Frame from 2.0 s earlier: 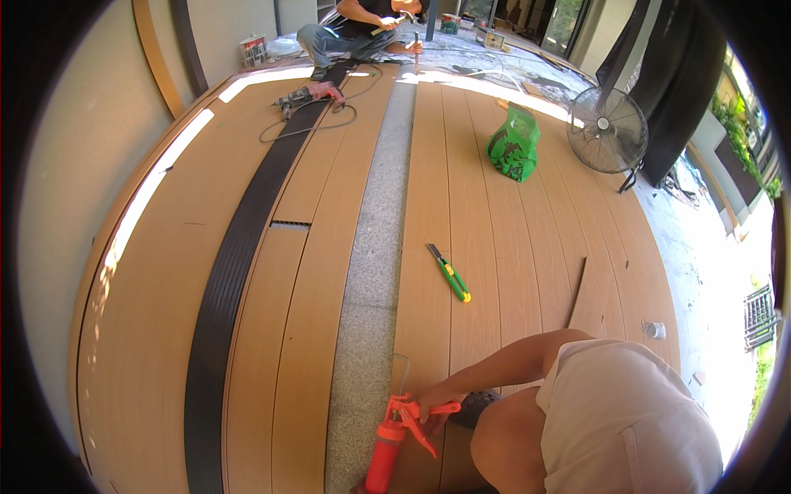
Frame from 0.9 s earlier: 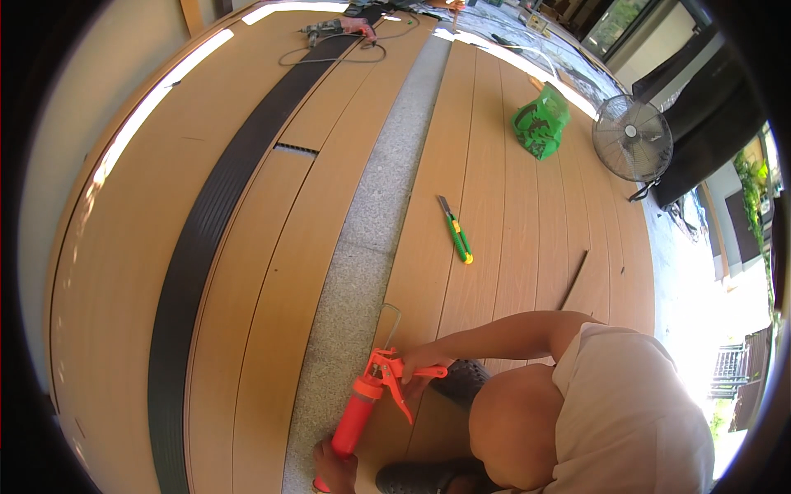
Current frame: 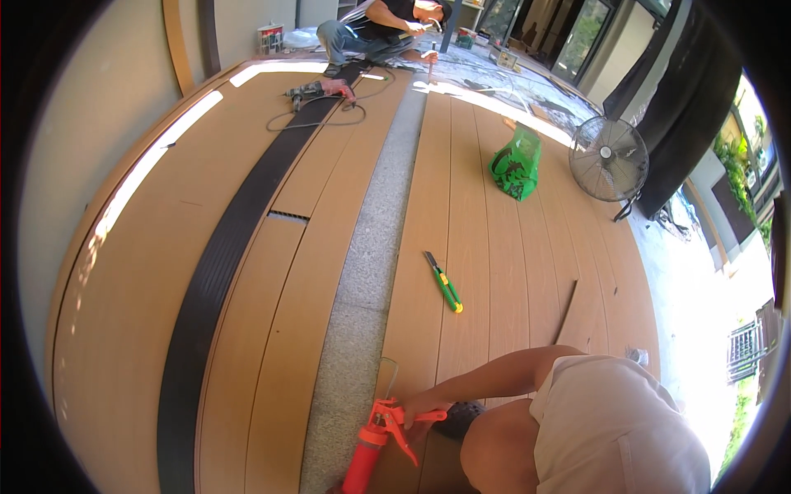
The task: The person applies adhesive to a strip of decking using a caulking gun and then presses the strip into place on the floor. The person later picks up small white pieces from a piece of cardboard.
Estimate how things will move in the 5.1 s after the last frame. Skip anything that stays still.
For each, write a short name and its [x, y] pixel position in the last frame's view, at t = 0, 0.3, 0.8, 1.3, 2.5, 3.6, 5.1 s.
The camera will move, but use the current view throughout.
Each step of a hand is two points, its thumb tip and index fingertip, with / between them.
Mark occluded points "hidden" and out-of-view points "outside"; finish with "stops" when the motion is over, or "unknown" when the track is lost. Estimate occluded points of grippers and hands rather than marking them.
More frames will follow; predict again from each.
red-orange caulking gun: [362, 466] [362, 464] [361, 464] [360, 464] [356, 463] [411, 399] [418, 385]
left hand: outside/[340, 481] outside/[340, 481] outside/[339, 482] outside/[339, 481] [356, 484]/[339, 473] [287, 493]/[263, 487] [300, 489]/[255, 476]
right hand: [405, 427]/[397, 434] [405, 427]/[398, 434] [404, 427]/[397, 434] [403, 427]/[394, 434] [414, 411]/[396, 408] [439, 391]/[417, 375] [448, 379]/[428, 360]

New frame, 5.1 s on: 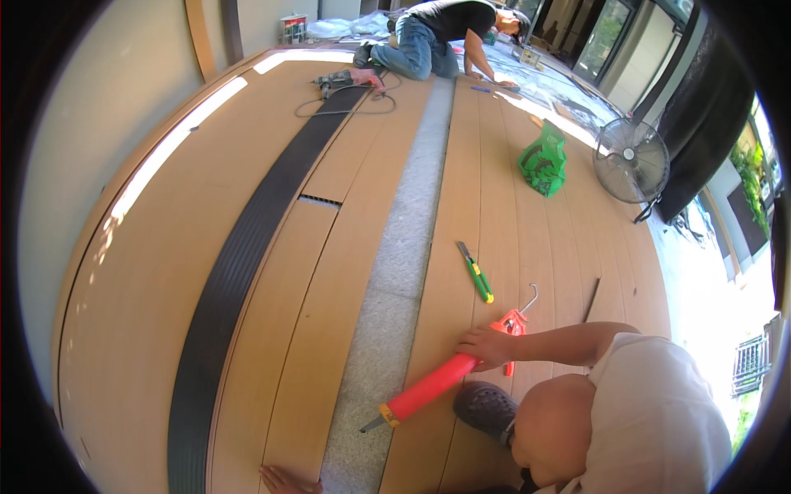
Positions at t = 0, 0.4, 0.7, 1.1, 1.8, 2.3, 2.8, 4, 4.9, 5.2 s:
right hand: [474, 370]/[455, 350] [470, 369]/[455, 350] [469, 370]/[454, 351] [469, 371]/[453, 351] [469, 371]/[452, 351] [469, 370]/[452, 350] [467, 370]/[453, 350] [480, 279]/[474, 263] [435, 308]/[421, 303] [423, 312]/[413, 307]

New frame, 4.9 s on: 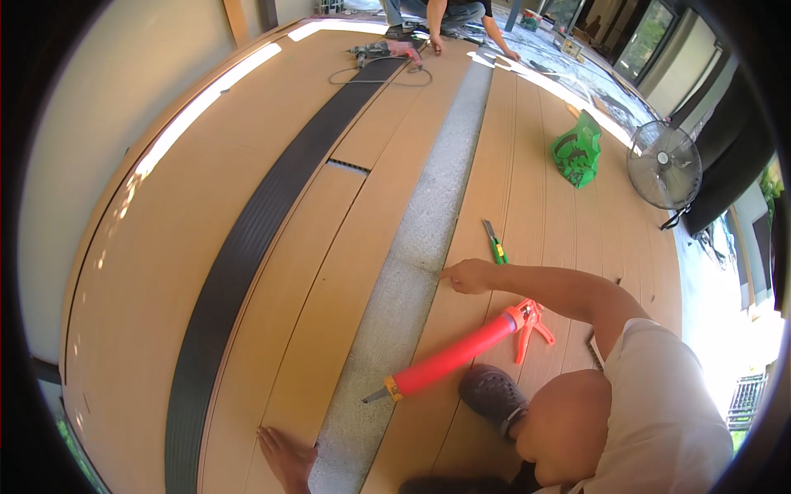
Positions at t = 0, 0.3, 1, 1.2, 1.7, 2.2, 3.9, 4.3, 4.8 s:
long tan decking board with dark ribbed underside: [351, 273] [351, 273] [351, 273] [352, 263] [354, 263] [320, 334] [337, 275] [331, 264] [332, 265]
left hand: [314, 451]/[267, 432] [315, 450]/[269, 430] [315, 453]/[270, 431] [314, 452]/[268, 429] [314, 455]/[271, 431] [297, 459]/[262, 432] [269, 462]/[254, 456] [250, 443]/[235, 430] [251, 441]/[232, 425]
right hand: [452, 285]/[439, 277] [440, 287]/[430, 281] [353, 308]/[363, 319] [350, 302]/[360, 316] [354, 304]/[364, 315] [343, 289]/[349, 294] [464, 370]/[438, 349] [457, 370]/[426, 344] [457, 367]/[430, 340]

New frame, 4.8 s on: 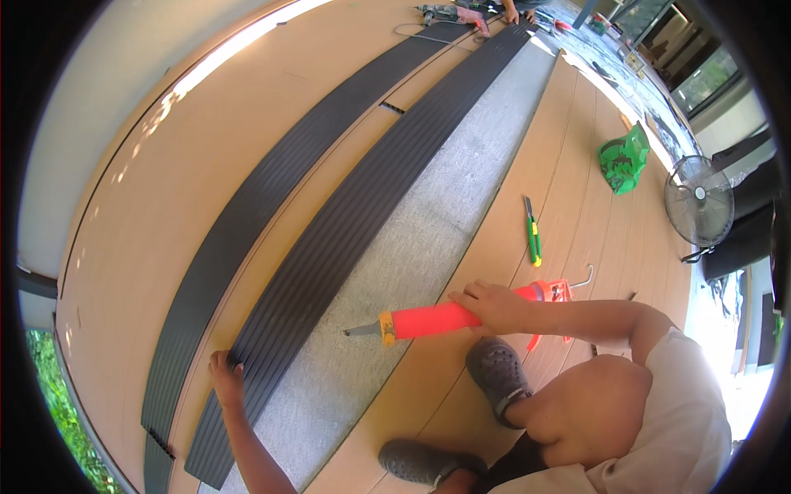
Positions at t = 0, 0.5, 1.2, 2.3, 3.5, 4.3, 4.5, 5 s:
red-orange caulking gun: [472, 312] [410, 328] [304, 382] outside outside [235, 476] [247, 471] [257, 465]
long tan decking board with dark ribbed underside: [362, 207] [310, 274] stops
left hand: [239, 370]/[224, 350] [378, 368]/[368, 351] [252, 443]/[261, 418] [266, 471]/[276, 468] [312, 483]/[309, 483] [311, 488]/[304, 486] [311, 488]/[304, 487] [224, 448]/[232, 433]
right hand: [471, 333]/[451, 298] [432, 334]/[403, 301] [424, 334]/[401, 316] [249, 479]/[238, 477] [250, 481]/[250, 474] [298, 458]/[297, 450] [318, 454]/[315, 446] [336, 456]/[330, 450]

